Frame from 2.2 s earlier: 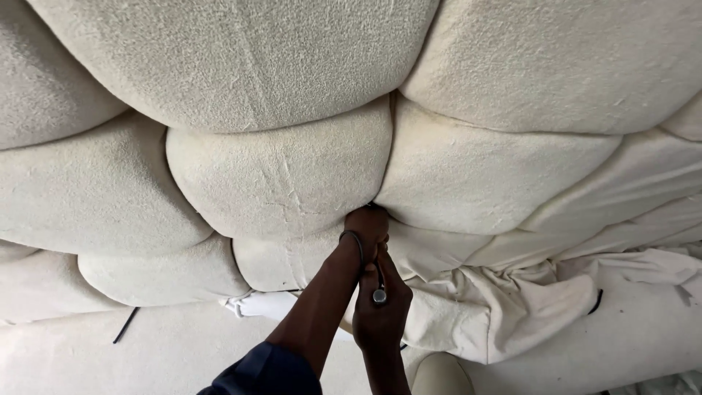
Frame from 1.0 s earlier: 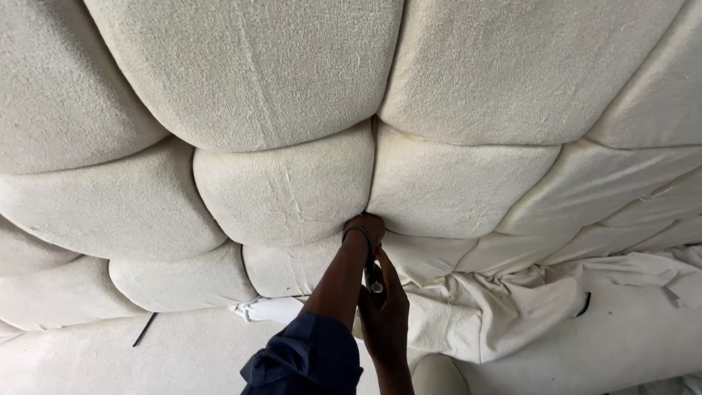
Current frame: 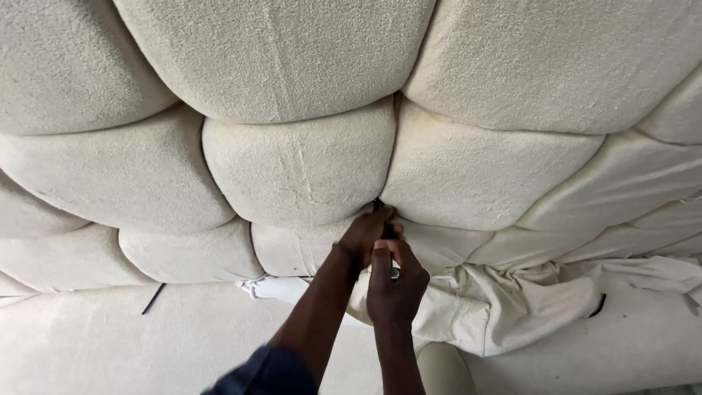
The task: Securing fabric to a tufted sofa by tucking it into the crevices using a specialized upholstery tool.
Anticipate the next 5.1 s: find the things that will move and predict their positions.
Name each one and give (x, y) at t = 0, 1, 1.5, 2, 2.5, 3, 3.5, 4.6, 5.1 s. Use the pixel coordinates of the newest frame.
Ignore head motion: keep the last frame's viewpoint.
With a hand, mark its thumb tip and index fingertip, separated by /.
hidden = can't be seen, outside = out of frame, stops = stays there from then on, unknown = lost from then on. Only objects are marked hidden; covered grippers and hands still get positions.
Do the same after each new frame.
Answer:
black upholstery tool with metal end: (389, 244) (393, 254) (391, 255) (393, 258) (392, 259) (389, 261) (392, 259) (380, 244) (379, 244)
left hand: (390, 213)/(392, 219) (401, 221)/(383, 198) (402, 223)/(388, 221) (390, 210)/(391, 219) (388, 206)/(395, 225) (382, 200)/(396, 230) (378, 200)/(398, 229) (333, 270)/(328, 226) (339, 273)/(329, 223)
right hand: (385, 245)/(377, 248) (382, 243)/(382, 248) (385, 244)/(382, 248) (385, 249)/(385, 251) (385, 248)/(385, 249) (383, 246)/(384, 249) (383, 244)/(382, 253) (383, 256)/(377, 266) (384, 258)/(376, 266)

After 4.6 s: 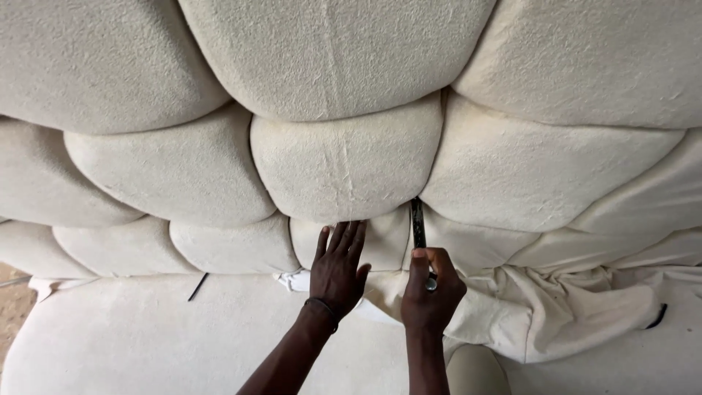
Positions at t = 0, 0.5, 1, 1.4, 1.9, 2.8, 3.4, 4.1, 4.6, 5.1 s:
black upholstery tool with metal end: (420, 239) (419, 240) (418, 241) (420, 239) (435, 266) (435, 277) (431, 246) (418, 246) (416, 246) (432, 258)
left hand: (369, 265)/(365, 221) (374, 267)/(365, 217) (381, 267)/(367, 218) (418, 230)/(420, 232) (439, 241)/(430, 229) (431, 228)/(426, 218) (423, 214)/(416, 218) (418, 169)/(401, 123) (427, 162)/(406, 117) (428, 165)/(406, 117)
right hand: (423, 252)/(416, 262) (424, 254)/(415, 262) (423, 254)/(414, 257) (423, 253)/(413, 263) (431, 250)/(424, 265) (424, 268)/(442, 247) (438, 254)/(430, 244) (428, 263)/(421, 250) (428, 260)/(420, 250) (458, 272)/(433, 258)

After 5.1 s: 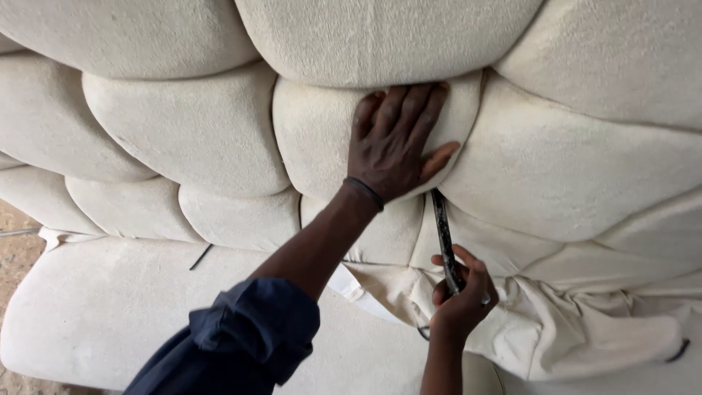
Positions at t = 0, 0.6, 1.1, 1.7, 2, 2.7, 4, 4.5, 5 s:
black upholstery tool with metal end: (448, 246) (437, 250) (432, 233) (431, 231) (430, 233) (431, 244) (425, 223) (444, 260) (434, 230)
left hand: (459, 140)/(442, 85) (462, 138)/(443, 82) (460, 143)/(439, 88) (436, 148)/(434, 94) (316, 311)/(281, 285) (316, 347)/(282, 314) (454, 251)/(432, 232) (448, 179)/(415, 104) (347, 122)/(279, 81)
right hand: (474, 263)/(449, 246) (451, 277)/(441, 260) (440, 250)/(433, 237) (443, 247)/(432, 236) (441, 252)/(431, 238) (444, 264)/(435, 249) (444, 247)/(426, 254) (436, 259)/(435, 256) (445, 248)/(440, 241)

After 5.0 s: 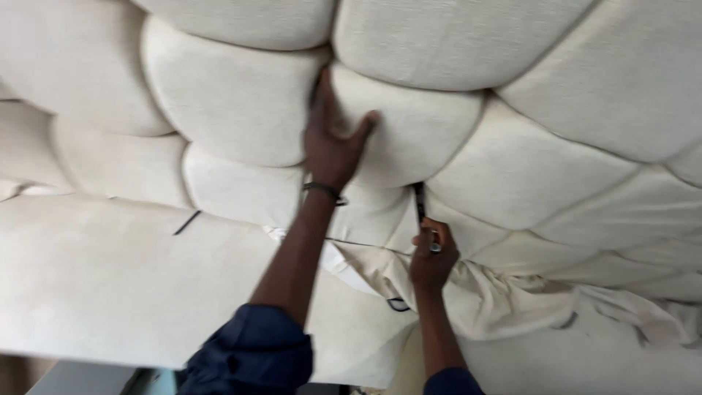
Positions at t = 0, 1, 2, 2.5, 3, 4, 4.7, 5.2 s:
left hand: (377, 115)/(326, 71) (341, 178)/(311, 156) (392, 180)/(377, 183) (379, 177)/(372, 181) (343, 171)/(341, 175) (353, 172)/(340, 178) (356, 176)/(349, 189) (358, 173)/(348, 186)

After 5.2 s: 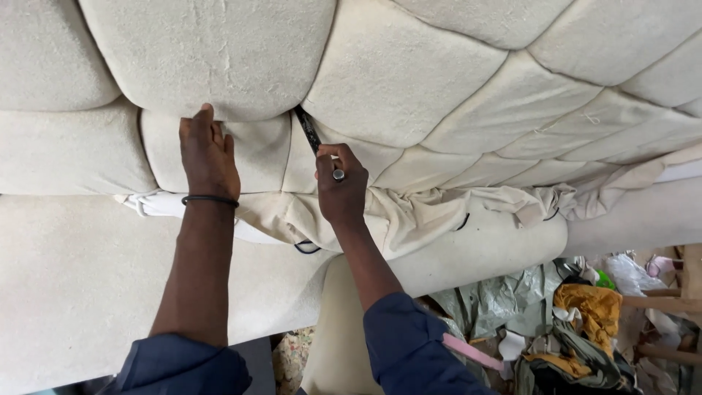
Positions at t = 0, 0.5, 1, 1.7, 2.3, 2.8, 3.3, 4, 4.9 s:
left hand: (207, 104)/(202, 124) (184, 80)/(194, 94) (190, 86)/(185, 95) (184, 82)/(191, 109) (199, 86)/(186, 107) (207, 97)/(200, 123) (210, 96)/(202, 122) (254, 124)/(218, 110) (277, 173)/(278, 128)

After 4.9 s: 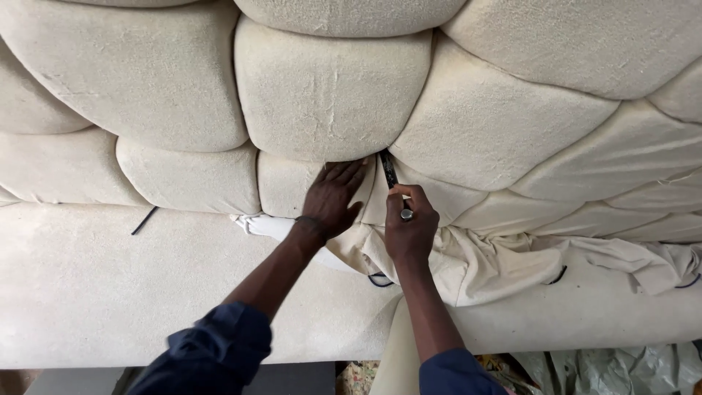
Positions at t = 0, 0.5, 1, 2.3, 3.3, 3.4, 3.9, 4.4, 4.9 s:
left hand: (360, 205)/(367, 165) (299, 202)/(278, 149) (332, 215)/(316, 165) (362, 218)/(355, 161) (383, 197)/(378, 155) (388, 198)/(380, 151) (385, 194)/(383, 152) (323, 209)/(319, 166) (277, 198)/(285, 158)
right hand: (397, 193)/(393, 190) (393, 195)/(390, 192) (391, 191)/(388, 188) (389, 192)/(388, 186) (384, 201)/(385, 195) (386, 202)/(387, 196) (387, 200)/(387, 195) (394, 203)/(392, 196) (407, 197)/(401, 191)

